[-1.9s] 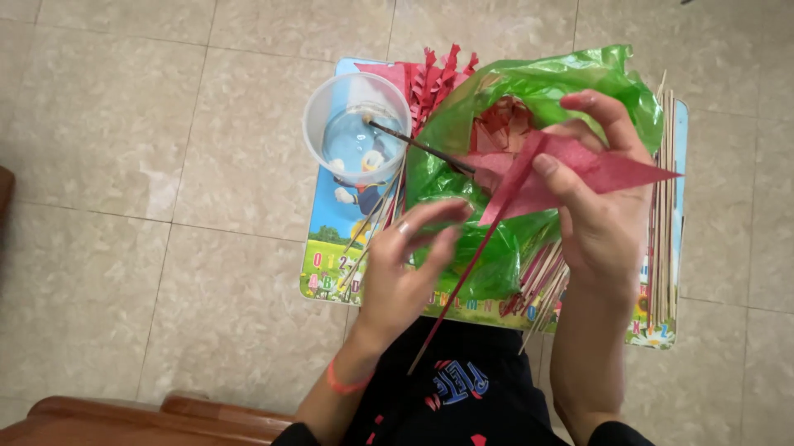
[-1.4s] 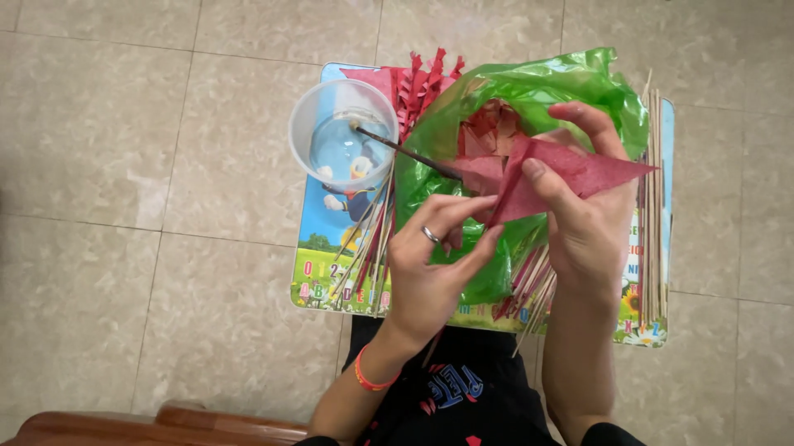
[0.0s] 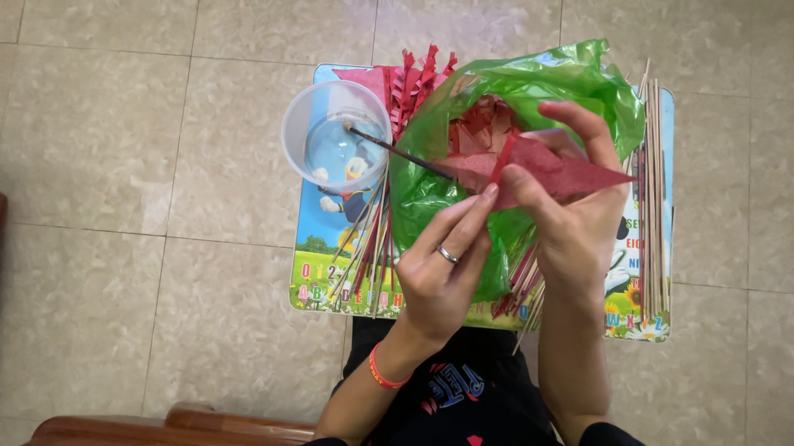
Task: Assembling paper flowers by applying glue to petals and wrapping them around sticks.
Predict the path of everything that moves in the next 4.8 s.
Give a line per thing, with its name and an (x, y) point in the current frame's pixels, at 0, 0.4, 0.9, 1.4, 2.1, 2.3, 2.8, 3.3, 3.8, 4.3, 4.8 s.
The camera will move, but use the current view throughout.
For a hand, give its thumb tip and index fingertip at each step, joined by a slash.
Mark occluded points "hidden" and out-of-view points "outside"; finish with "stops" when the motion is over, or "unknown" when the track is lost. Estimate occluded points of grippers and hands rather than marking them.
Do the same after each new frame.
thin red bamboo stick: (469, 248) (477, 248) (472, 248) (471, 249) (463, 242) (458, 243) (465, 247) (478, 242) (434, 234) (447, 226) (449, 221)
red triangular paper piece: (553, 171) (560, 168) (561, 172) (558, 178) (541, 169) (537, 176) (549, 165) (566, 157) (524, 134) (490, 111) (510, 101)
green plastic bag: (509, 161) (509, 161) (509, 161) (509, 161) (509, 161) (509, 161) (509, 161) (509, 161) (509, 161) (499, 166) (526, 181)
red paper petal: hidden hidden hidden hidden hidden hidden hidden hidden hidden (506, 168) (577, 237)
left hand: (484, 226)/(488, 189) (500, 227)/(489, 183) (486, 218)/(491, 204) (485, 226)/(489, 211) (475, 221)/(481, 207) (475, 226)/(479, 212) (483, 227)/(482, 210) (476, 252)/(472, 233) (416, 279)/(416, 264) (426, 272)/(430, 256) (441, 240)/(441, 226)
right hand: (508, 171)/(549, 109) (503, 166)/(545, 108) (507, 171)/(536, 121) (518, 172)/(517, 161) (497, 205)/(497, 162) (484, 210)/(488, 178) (507, 190)/(509, 170) (531, 171)/(528, 163) (496, 134)/(491, 128) (455, 203)/(455, 179) (515, 244)/(528, 237)

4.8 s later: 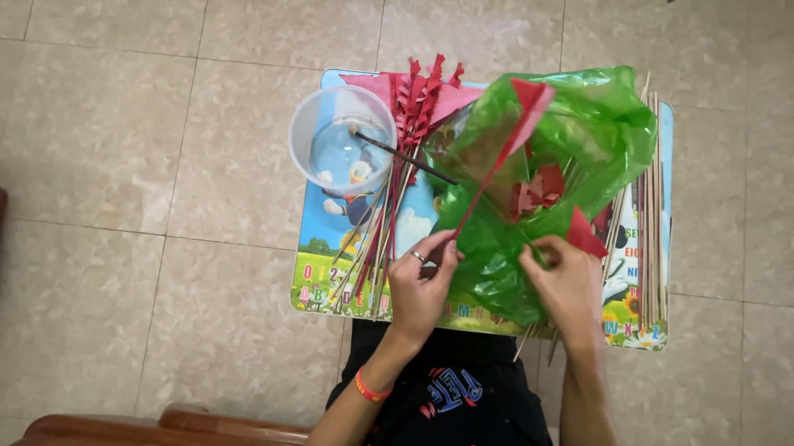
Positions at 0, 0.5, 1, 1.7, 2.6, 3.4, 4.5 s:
thin red bamboo stick: (462, 225) (420, 173) (393, 196) hidden hidden hidden hidden
red triangular paper piece: (527, 109) (467, 68) (429, 89) (439, 93) stops
thin red bamboo stick: hidden hidden hidden hidden (691, 247) (367, 217) (358, 259)
dark-handled glue brush: (404, 157) (404, 157) (404, 157) (404, 157) (404, 157) (404, 157) (431, 172)
red paper petal: (584, 234) (584, 234) (584, 234) (584, 234) (593, 320) (579, 258) (579, 258)
left hand: (453, 244)/(453, 229) (426, 197)/(434, 187) (407, 219)/(398, 185) (444, 278)/(455, 254) (511, 298)/(530, 281) (379, 265)/(397, 248) (353, 265)/(366, 252)
right hand: (523, 251)/(535, 244) (529, 263)/(538, 256) (562, 265)/(550, 258) (568, 273)/(587, 251) (643, 308)/(678, 289) (505, 277)/(544, 223) (438, 150)/(417, 161)

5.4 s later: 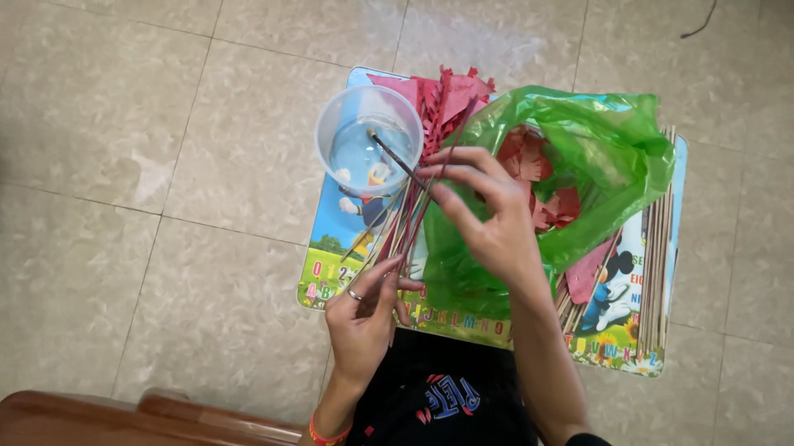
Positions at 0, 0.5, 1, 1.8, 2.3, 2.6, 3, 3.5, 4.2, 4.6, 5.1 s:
thin red bamboo stick: (419, 223) (565, 178) (747, 348) (670, 284) (360, 277) (348, 261) (366, 233) (367, 241) stops
dark-handled glue brush: (409, 171) (409, 171) (409, 171) (409, 171) (409, 171) (403, 173) (469, 204) (453, 202) (458, 192) (442, 177) (473, 173)
left hand: (395, 277)/(401, 257) (429, 349)/(430, 338) (597, 321)/(604, 306) (578, 311)/(628, 334) (358, 304)/(375, 289) (349, 279)/(361, 263) (363, 249)/(377, 235) (370, 258)/(379, 243) (366, 260)/(373, 244) stops
right hand: (435, 193)/(426, 172) (590, 169)/(562, 174) outside (729, 244)/(690, 259) (432, 276)/(422, 201) (399, 177)/(401, 169) (492, 203)/(477, 208) (463, 210)/(453, 212) (475, 202)/(458, 205) (461, 187)/(446, 189) (487, 181)/(471, 183)

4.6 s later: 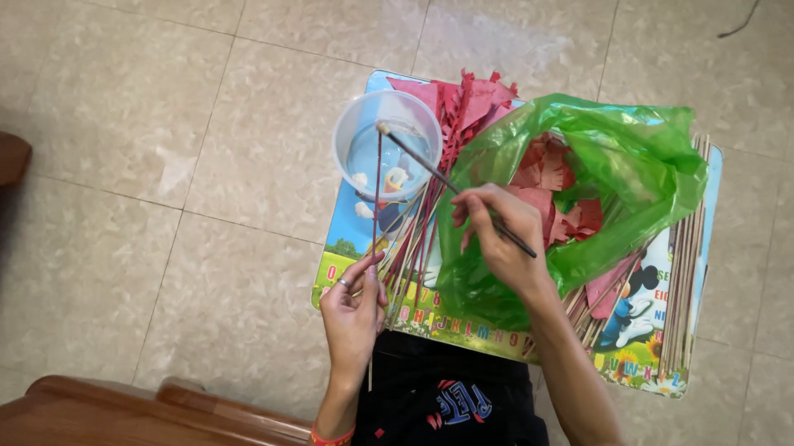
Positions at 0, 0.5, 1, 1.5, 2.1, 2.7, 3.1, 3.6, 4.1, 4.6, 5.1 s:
thin red bamboo stick: (375, 253) (377, 250) (376, 249) (378, 250) (373, 251) (375, 253) (376, 252) (371, 250) (371, 253) (360, 244) (603, 294)
dark-handled glue brush: (457, 191) (488, 188) (470, 216) (474, 238) (463, 221) (461, 197) (468, 185) (459, 195) (458, 221) (430, 210) (430, 210)
left hand: (375, 271)/(381, 255) (377, 273)/(376, 255) (378, 273)/(374, 255) (378, 272)/(376, 254) (375, 273)/(374, 254) (376, 274)/(375, 257) (377, 276)/(375, 259) (372, 274)/(378, 256) (371, 274)/(377, 257) (364, 288)/(374, 269) (521, 356)/(533, 334)
right hand: (475, 199)/(459, 200) (502, 195)/(485, 195) (491, 221)/(474, 223) (490, 246)/(473, 247) (487, 228)/(468, 230) (485, 201)/(467, 202) (491, 192)/(471, 193) (472, 201)/(456, 202) (483, 221)/(462, 225) (429, 249)/(437, 183) (550, 312)/(521, 292)

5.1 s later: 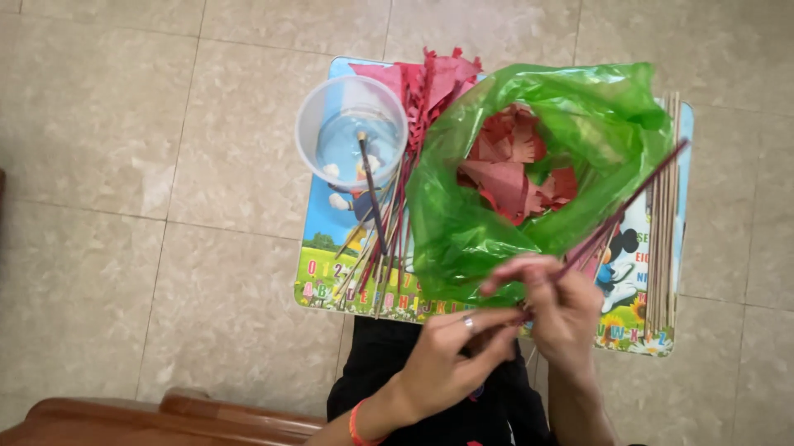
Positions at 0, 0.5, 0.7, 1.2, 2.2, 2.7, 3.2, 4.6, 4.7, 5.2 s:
thin red bamboo stick: (577, 258) (639, 278) (639, 278) (626, 265) (605, 210) (598, 229) (614, 203) (543, 266) stops
red triangular paper piece: hidden hidden hidden (506, 162) (512, 167) (544, 211) (535, 207) (514, 171) stops
left hand: (503, 328)/(512, 305) (507, 180)/(509, 145) (496, 177)/(494, 152) (505, 174)/(521, 151) (511, 174)/(518, 151) (550, 200)/(555, 168) (537, 224)/(542, 222) (524, 178)/(553, 149) (525, 177)/(555, 153) (528, 191)/(553, 173)
right hand: (524, 281)/(497, 265) (626, 276)/(576, 271) (625, 276)/(574, 273) (606, 263)/(558, 258) (578, 197)/(576, 185) (564, 210)/(567, 207) (585, 203)/(582, 196) (546, 268)/(516, 260) stops

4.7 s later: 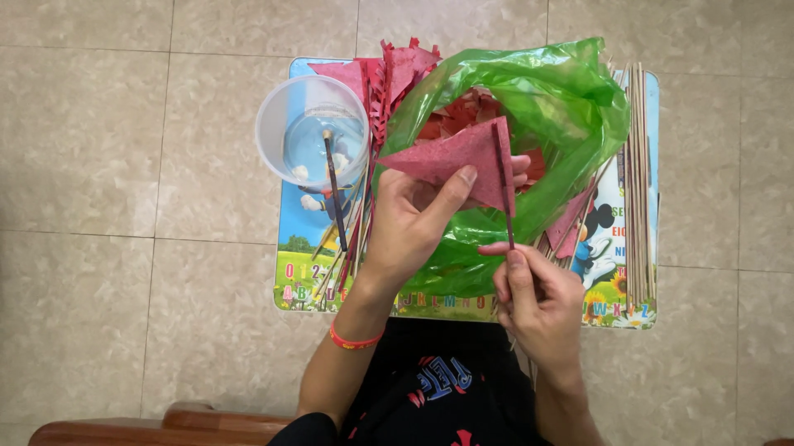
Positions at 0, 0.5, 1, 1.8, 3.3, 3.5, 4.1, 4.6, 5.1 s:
thin red bamboo stick: (512, 254) (510, 256) (510, 262) (500, 263) (494, 265) (494, 263) (491, 259) (482, 256) (489, 268)
red triangular paper piece: (462, 161) (471, 158) (477, 162) (455, 186) (473, 179) (514, 156) (524, 152) (517, 161) (518, 166)
left hand: (472, 169)/(501, 141) (478, 182)/(502, 161) (453, 175)/(498, 155) (456, 207)/(488, 153) (466, 171)/(483, 155) (470, 171)/(472, 147) (474, 172)/(477, 150) (473, 175)/(474, 157) (477, 173)/(481, 161)
right hand: (513, 256)/(485, 251) (512, 257)/(482, 253) (521, 261)/(487, 269) (516, 270)/(486, 283) (505, 270)/(473, 281) (501, 266)/(469, 274) (495, 263)/(464, 264) (482, 241)/(483, 218) (491, 223)/(486, 221)

